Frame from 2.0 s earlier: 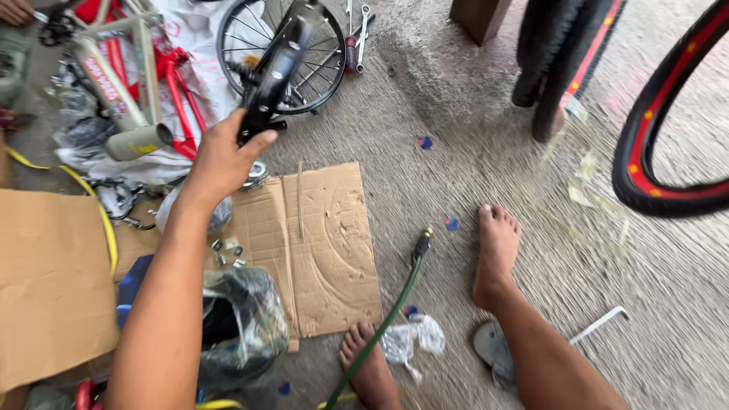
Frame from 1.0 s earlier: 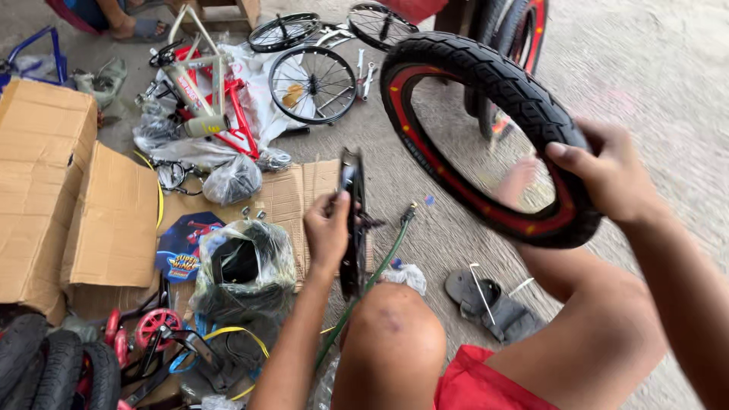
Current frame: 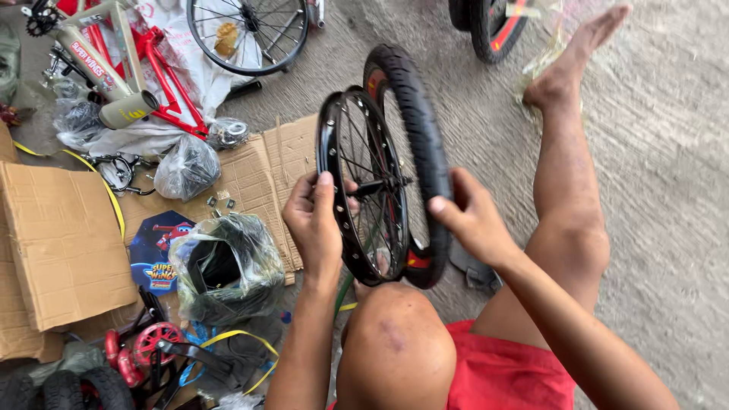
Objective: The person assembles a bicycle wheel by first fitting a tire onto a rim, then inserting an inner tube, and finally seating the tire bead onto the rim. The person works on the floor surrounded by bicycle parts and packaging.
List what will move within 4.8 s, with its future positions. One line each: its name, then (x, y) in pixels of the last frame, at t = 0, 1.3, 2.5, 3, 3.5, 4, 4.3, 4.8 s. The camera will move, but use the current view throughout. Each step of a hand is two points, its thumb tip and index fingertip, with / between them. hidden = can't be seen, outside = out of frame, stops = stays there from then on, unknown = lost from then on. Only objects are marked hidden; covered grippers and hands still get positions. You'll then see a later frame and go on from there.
black spoked wheel rim: (364, 186) (387, 154) (472, 200) (532, 203) (525, 193) (532, 188) (531, 191) (552, 183)
black tire with red sidewall: (412, 163) (373, 165) (381, 174) (424, 180) (442, 187) (449, 186) (458, 185) (465, 173)
left hand: (325, 177)/(337, 176) (379, 204)/(367, 186) (351, 178)/(348, 166) (400, 177)/(395, 155) (422, 151)/(419, 145) (441, 159)/(436, 154) (459, 160)/(452, 152) (464, 222)/(443, 179)
right hand: (431, 202)/(433, 185) (379, 165)/(370, 161) (536, 208)/(529, 215) (593, 230)/(570, 244) (566, 223)/(547, 237) (582, 229)/(559, 245) (574, 231)/(550, 242) (582, 227)/(558, 237)

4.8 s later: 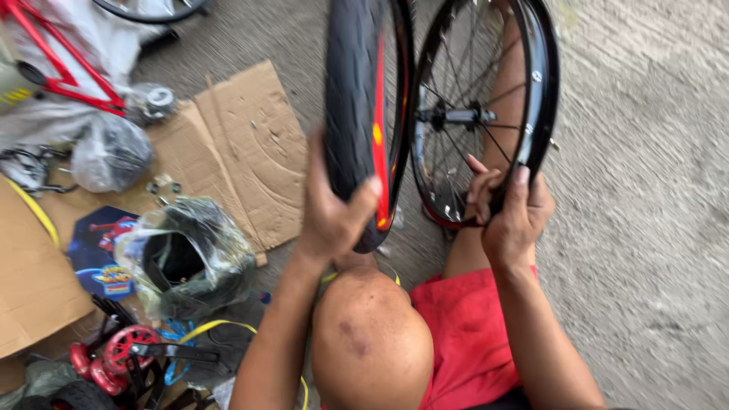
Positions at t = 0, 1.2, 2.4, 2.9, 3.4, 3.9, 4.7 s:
black spoked wheel rim: (484, 112) (454, 139) (433, 137) (417, 140) (414, 149) (412, 144) (420, 152)
black tire with red sidewall: (364, 114) (374, 137) (379, 148) (372, 148) (371, 156) (368, 145) (375, 169)
left hand: (371, 184)/(338, 127) (395, 169)/(375, 144) (395, 200)/(382, 157) (385, 211)/(375, 167) (363, 179)/(374, 155) (352, 130)/(376, 142) (378, 186)/(382, 176)
right hand: (523, 169)/(496, 185) (492, 180)/(470, 196) (434, 173)/(419, 176) (412, 183)/(422, 154) (402, 203)/(413, 173) (398, 205)/(404, 201) (413, 205)/(412, 193)

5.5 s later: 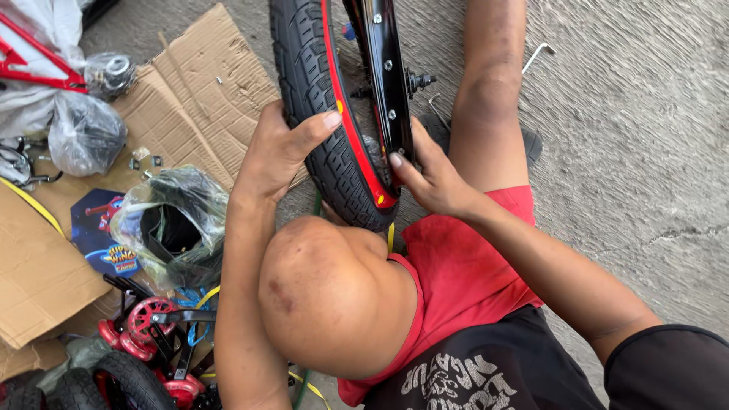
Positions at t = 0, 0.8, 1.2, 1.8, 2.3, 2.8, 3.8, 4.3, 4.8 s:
black spoked wheel rim: (384, 82) (416, 79) (410, 74) (409, 77) (409, 74) (406, 47) (420, 52) (400, 53) (391, 48)
black tire with red sidewall: (325, 102) (352, 80) (352, 73) (360, 78) (360, 72) (351, 48) (375, 30) (361, 43) (354, 53)
left hand: (334, 120)/(339, 111) (365, 145)/(365, 118) (360, 160)/(364, 119) (364, 157)/(371, 119) (313, 69)/(375, 94) (347, 131)/(373, 83) (379, 141)/(379, 113) (374, 148)/(374, 125) (373, 148)/(374, 128)
right hand: (398, 157)/(389, 123) (408, 171)/(407, 142) (394, 172)/(395, 137) (394, 181)/(392, 155) (400, 189)/(401, 155) (435, 153)/(430, 104) (405, 120)/(416, 102) (393, 121)/(406, 114) (384, 117)/(396, 111)

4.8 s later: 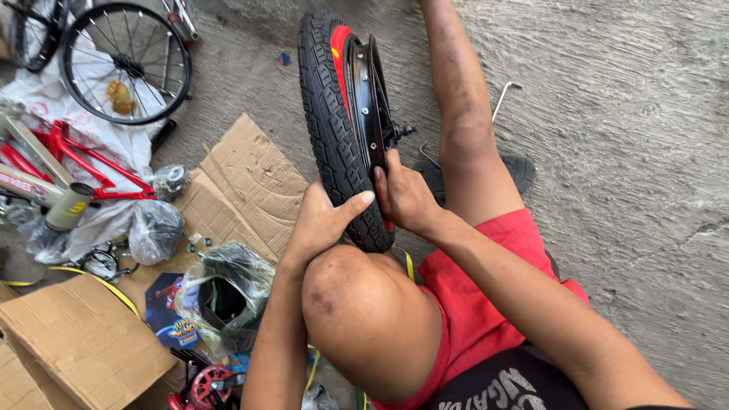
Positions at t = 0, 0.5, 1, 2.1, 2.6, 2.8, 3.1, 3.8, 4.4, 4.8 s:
black spoked wheel rim: (371, 120) (364, 118) (354, 122) (358, 125) (356, 123) (355, 119) (356, 121) (355, 123) (348, 129) (352, 134)
black tire with red sidewall: (338, 131) (330, 136) (325, 151) (322, 153) (324, 142) (324, 139) (324, 142) (322, 145) (318, 151) (322, 153)
left hand: (367, 198)/(367, 183) (332, 187)/(352, 176) (312, 162)/(307, 146) (328, 177)/(330, 178) (322, 140)/(369, 135) (321, 142)/(365, 134) (331, 138)/(374, 129) (340, 144)/(363, 144) (327, 146)/(358, 128) (335, 150)/(364, 134)
right hand: (377, 172)/(386, 165) (378, 168)/(384, 160) (376, 177)/(379, 172) (387, 169)/(388, 180) (386, 167)/(377, 173) (388, 166)/(378, 166) (391, 176)/(383, 186) (382, 181)/(382, 200) (386, 171)/(386, 198) (391, 178)/(395, 206)

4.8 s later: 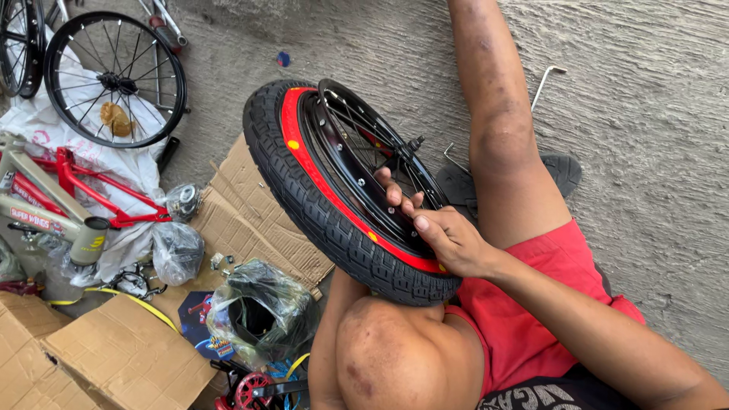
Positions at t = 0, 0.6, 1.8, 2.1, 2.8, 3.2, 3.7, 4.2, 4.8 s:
black spoked wheel rim: (374, 169) (366, 169) (364, 189) (363, 181) (368, 154) (378, 180) (395, 225) (397, 246) (382, 224)
black tire with red sidewall: (342, 194) (343, 203) (345, 219) (340, 212) (323, 171) (342, 159) (365, 210) (379, 225) (384, 224)
left hand: (356, 189)/(388, 171) (301, 214)/(287, 201) (328, 281)/(347, 238) (338, 276)/(346, 245) (306, 206)/(318, 184) (329, 228)/(330, 192) (366, 257)/(342, 181) (372, 259)/(346, 213) (339, 271)/(334, 239)
right hand: (421, 217)/(426, 242) (398, 225)/(394, 222) (375, 262)/(366, 244) (372, 268)/(361, 251) (358, 248)/(366, 221) (404, 221)/(375, 163) (426, 223)/(373, 172) (430, 239)/(398, 200) (410, 225)/(383, 205)

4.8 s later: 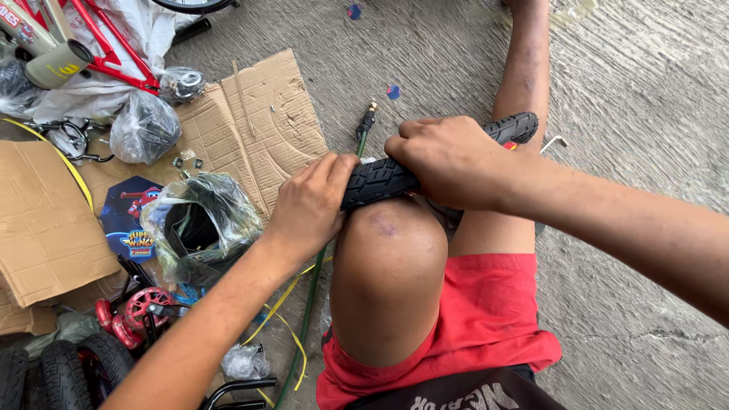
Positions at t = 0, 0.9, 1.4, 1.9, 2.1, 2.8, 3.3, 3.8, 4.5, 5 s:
black spoked wheel rim: (397, 173) (392, 139) (404, 168) (418, 180) (432, 175) (425, 166) (412, 160) (288, 92) (253, 110) (252, 111)
black tire with red sidewall: (399, 173) (392, 106) (395, 142) (402, 158) (403, 162) (404, 148) (394, 137) (290, 103) (254, 110) (252, 112)
left hand: (336, 198)/(351, 163) (340, 140)/(322, 91) (345, 174)/(351, 164) (361, 162)/(366, 181) (366, 175)/(365, 167) (365, 158)/(369, 173) (353, 154)/(356, 171) (306, 200)/(268, 131) (283, 212)/(256, 172) (280, 236)/(242, 202)
right hand: (419, 184)/(407, 156) (406, 110)/(417, 87) (425, 137)/(431, 116) (446, 153)/(437, 121) (448, 162)/(433, 124) (444, 143)/(436, 103) (424, 130)/(419, 103) (388, 175)/(356, 110) (323, 192)/(302, 153) (471, 142)/(459, 87)

